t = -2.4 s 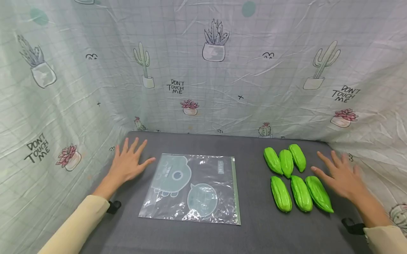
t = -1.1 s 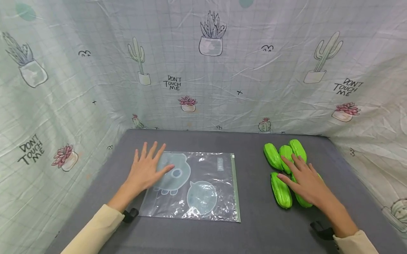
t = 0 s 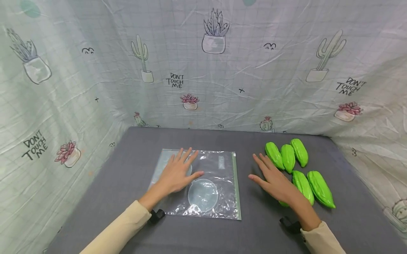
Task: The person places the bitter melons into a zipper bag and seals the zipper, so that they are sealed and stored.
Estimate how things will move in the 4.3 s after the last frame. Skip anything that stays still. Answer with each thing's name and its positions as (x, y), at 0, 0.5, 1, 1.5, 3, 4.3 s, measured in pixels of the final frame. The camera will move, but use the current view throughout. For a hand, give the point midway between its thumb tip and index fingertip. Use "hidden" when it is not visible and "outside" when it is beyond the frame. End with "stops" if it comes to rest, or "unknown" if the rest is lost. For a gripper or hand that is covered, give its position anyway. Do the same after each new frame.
clear zipper bag: (193, 183) (193, 183) (193, 183) (193, 183) (194, 177) (194, 175)
right hand: (251, 166) (242, 166) (238, 166) (235, 168) (234, 182) (237, 183)

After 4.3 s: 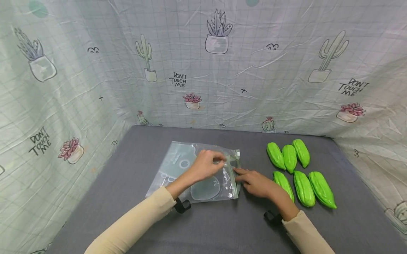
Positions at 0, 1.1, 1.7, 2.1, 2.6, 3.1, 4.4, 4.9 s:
right hand: (238, 181) (247, 167) (278, 152) (292, 144) (299, 142) (305, 142) (302, 148) (306, 145)

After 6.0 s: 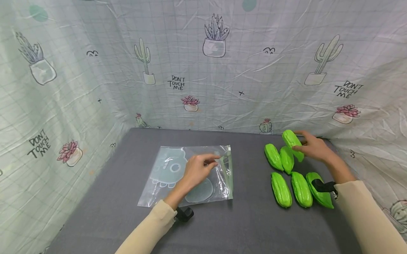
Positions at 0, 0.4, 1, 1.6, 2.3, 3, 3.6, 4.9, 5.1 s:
green bitter melon: (293, 145) (288, 144) (277, 141) (273, 143) (271, 143) (270, 145) (268, 146) (256, 159) (254, 161)
right hand: (293, 140) (286, 139) (276, 139) (270, 141) (270, 143) (269, 144) (268, 147) (256, 160) (255, 163)

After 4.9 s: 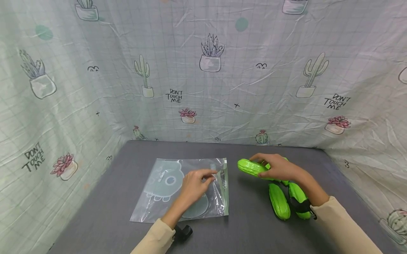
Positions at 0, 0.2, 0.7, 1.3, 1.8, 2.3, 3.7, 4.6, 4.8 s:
green bitter melon: (252, 168) (250, 170) (244, 175) (239, 183) (237, 185) (239, 186) (234, 185) (231, 184) (230, 184)
right hand: (253, 169) (251, 172) (246, 177) (241, 184) (239, 186) (243, 187) (239, 186) (236, 186) (235, 186)

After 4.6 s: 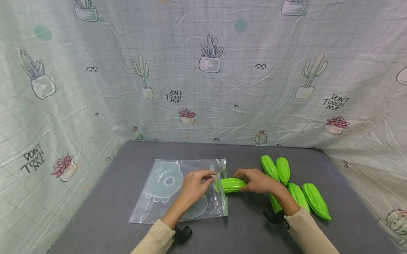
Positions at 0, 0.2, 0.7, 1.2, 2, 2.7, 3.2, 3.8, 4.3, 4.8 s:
green bitter melon: (230, 185) (230, 185) (228, 185) (226, 185) (225, 185) (222, 185) (222, 185) (220, 185) (217, 184) (215, 185)
right hand: (235, 186) (235, 186) (233, 186) (231, 186) (230, 187) (229, 186) (230, 186) (230, 187) (228, 186) (226, 187)

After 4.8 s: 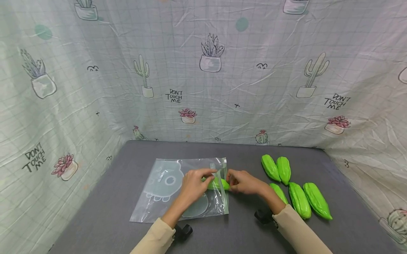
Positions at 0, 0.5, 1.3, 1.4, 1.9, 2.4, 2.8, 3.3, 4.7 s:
green bitter melon: (284, 170) (284, 170) (284, 170) (284, 170) (284, 170) (284, 170) (284, 170) (284, 170) (277, 161)
right hand: (227, 186) (222, 187) (233, 182) (238, 181) (265, 173) (281, 165) (285, 162) (283, 165) (274, 159)

